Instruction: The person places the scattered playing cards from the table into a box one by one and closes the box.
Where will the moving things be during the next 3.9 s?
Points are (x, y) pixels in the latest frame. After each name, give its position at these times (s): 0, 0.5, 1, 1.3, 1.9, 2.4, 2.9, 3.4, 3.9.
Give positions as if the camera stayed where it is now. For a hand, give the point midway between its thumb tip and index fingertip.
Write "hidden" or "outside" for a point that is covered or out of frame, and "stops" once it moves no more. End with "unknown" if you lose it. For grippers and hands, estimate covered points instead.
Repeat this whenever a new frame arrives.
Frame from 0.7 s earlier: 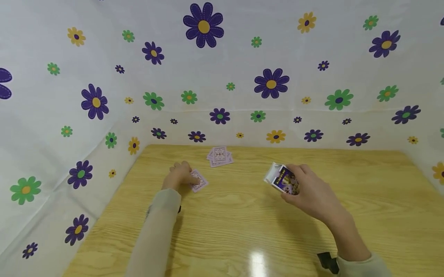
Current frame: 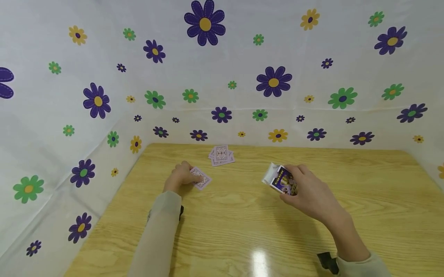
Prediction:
pink-backed playing card: (200, 178) (199, 180) (201, 183) (204, 184) (211, 189) (214, 188) (216, 179) (217, 167) (224, 164)
left hand: (192, 173) (191, 174) (192, 176) (193, 178) (194, 185) (197, 183) (199, 175) (198, 165) (204, 162)

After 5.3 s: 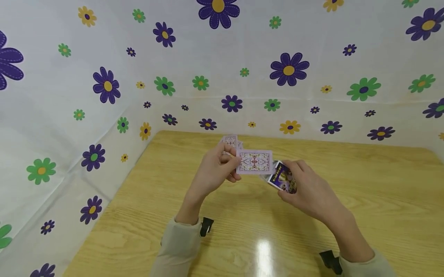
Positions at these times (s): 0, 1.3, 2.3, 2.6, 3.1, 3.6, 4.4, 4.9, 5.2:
pink-backed playing card: (254, 162) (257, 167) (259, 170) (260, 170) (261, 170) stops
left hand: (230, 157) (235, 159) (240, 159) (241, 160) (243, 161) (244, 161) (246, 163) stops

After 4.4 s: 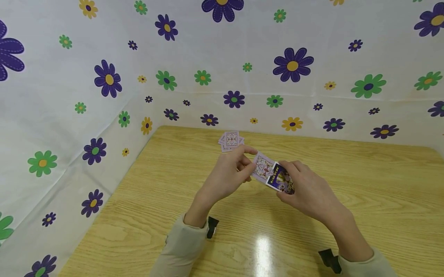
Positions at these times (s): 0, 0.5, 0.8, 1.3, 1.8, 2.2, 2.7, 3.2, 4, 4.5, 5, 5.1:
left hand: (248, 160) (249, 160) (249, 161) (251, 162) (252, 163) (254, 164) (255, 165) (257, 166) (260, 169) (260, 171) stops

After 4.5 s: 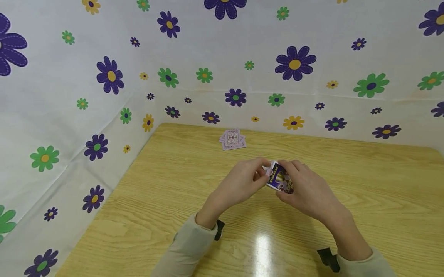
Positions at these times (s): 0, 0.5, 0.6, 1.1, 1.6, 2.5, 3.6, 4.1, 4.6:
purple playing card box: (280, 178) (280, 178) (280, 178) (282, 177) (287, 175) (292, 173) stops
pink-backed playing card: (232, 137) (232, 137) (232, 137) (232, 137) (232, 137) (236, 140) (232, 147) (227, 149) (228, 146)
left hand: (261, 170) (261, 173) (262, 172) (256, 164) (226, 141) (225, 143) (221, 149) (213, 149) (215, 142)
right hand: (268, 176) (268, 177) (268, 177) (270, 176) (275, 173) stops

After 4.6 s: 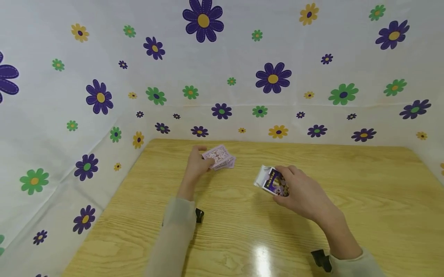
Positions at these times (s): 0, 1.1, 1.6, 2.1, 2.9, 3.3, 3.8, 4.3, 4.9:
purple playing card box: (276, 182) (271, 169) (268, 171) (268, 172) stops
pink-backed playing card: (216, 156) (231, 151) (237, 156) (242, 160) (245, 161) (247, 162) (249, 164) stops
left hand: (204, 153) (215, 145) (222, 149) (227, 152) (233, 151) (233, 154) (237, 156) (240, 158) (243, 159)
right hand: (264, 181) (259, 169) (257, 170) (256, 171) stops

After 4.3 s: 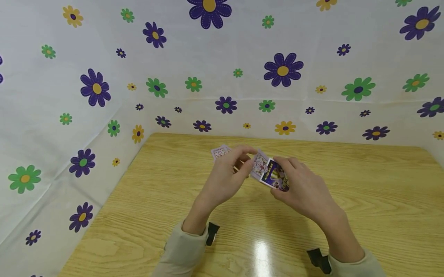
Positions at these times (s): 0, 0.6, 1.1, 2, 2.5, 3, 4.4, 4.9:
left hand: (247, 157) (250, 158) (252, 159) (254, 161) (255, 162) (256, 165) (257, 168) (222, 146)

